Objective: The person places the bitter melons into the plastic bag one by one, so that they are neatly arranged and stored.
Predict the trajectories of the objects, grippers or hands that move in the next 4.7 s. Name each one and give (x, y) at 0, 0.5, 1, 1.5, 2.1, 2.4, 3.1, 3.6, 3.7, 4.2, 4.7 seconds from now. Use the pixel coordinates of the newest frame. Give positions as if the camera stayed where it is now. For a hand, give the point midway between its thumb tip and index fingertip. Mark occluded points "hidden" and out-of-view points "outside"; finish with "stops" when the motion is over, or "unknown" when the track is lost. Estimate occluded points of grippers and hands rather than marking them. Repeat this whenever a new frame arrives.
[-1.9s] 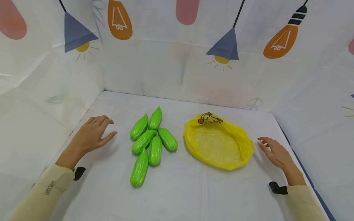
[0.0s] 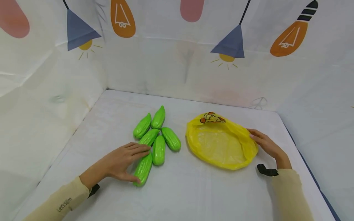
left hand: (144, 169) (143, 174) (144, 174) (145, 176) (145, 177) (146, 176) (146, 178) (146, 176) stops

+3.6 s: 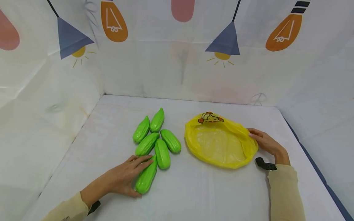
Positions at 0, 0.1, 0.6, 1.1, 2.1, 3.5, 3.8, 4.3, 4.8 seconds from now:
green bitter melon: (146, 176) (146, 176) (147, 176) (147, 175) (156, 164) (180, 143) (184, 141) (193, 138) (201, 136)
left hand: (147, 180) (147, 181) (148, 181) (147, 179) (155, 169) (181, 147) (185, 144) (194, 142) (202, 140)

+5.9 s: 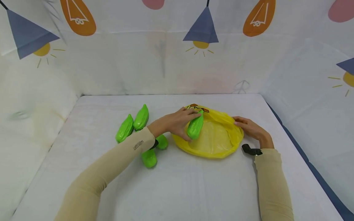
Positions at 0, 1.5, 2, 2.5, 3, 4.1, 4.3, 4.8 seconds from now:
left hand: (198, 128) (199, 133) (198, 131) (196, 130) (189, 130) (178, 134) (173, 135) (158, 134)

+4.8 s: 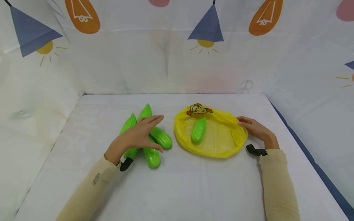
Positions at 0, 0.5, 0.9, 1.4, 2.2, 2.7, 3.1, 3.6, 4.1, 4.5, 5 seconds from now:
green bitter melon: (128, 125) (128, 125) (128, 125) (128, 125) (128, 129) (128, 129) (130, 130) (129, 129) (131, 127) (135, 126) (141, 128)
left hand: (163, 134) (153, 130) (142, 123) (131, 125) (132, 126) (131, 130) (131, 132) (130, 130) (133, 128) (138, 128) (143, 129)

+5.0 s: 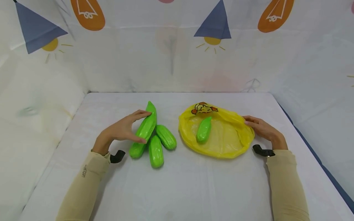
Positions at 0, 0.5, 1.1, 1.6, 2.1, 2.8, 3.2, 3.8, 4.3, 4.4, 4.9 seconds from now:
green bitter melon: (147, 127) (157, 128) (169, 127) (183, 124) (201, 122) (216, 124) (218, 128) (215, 131) stops
left hand: (148, 128) (159, 130) (172, 128) (188, 125) (206, 123) (223, 125) (225, 128) (222, 132) stops

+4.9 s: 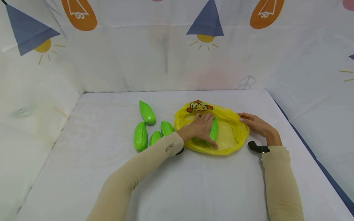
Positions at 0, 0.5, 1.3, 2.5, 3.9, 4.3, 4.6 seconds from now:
green bitter melon: (168, 131) (168, 131) (168, 131) (168, 131) (153, 137) (145, 130) (144, 132)
left hand: (219, 132) (217, 131) (211, 138) (167, 143) (168, 140) (166, 135) (167, 137)

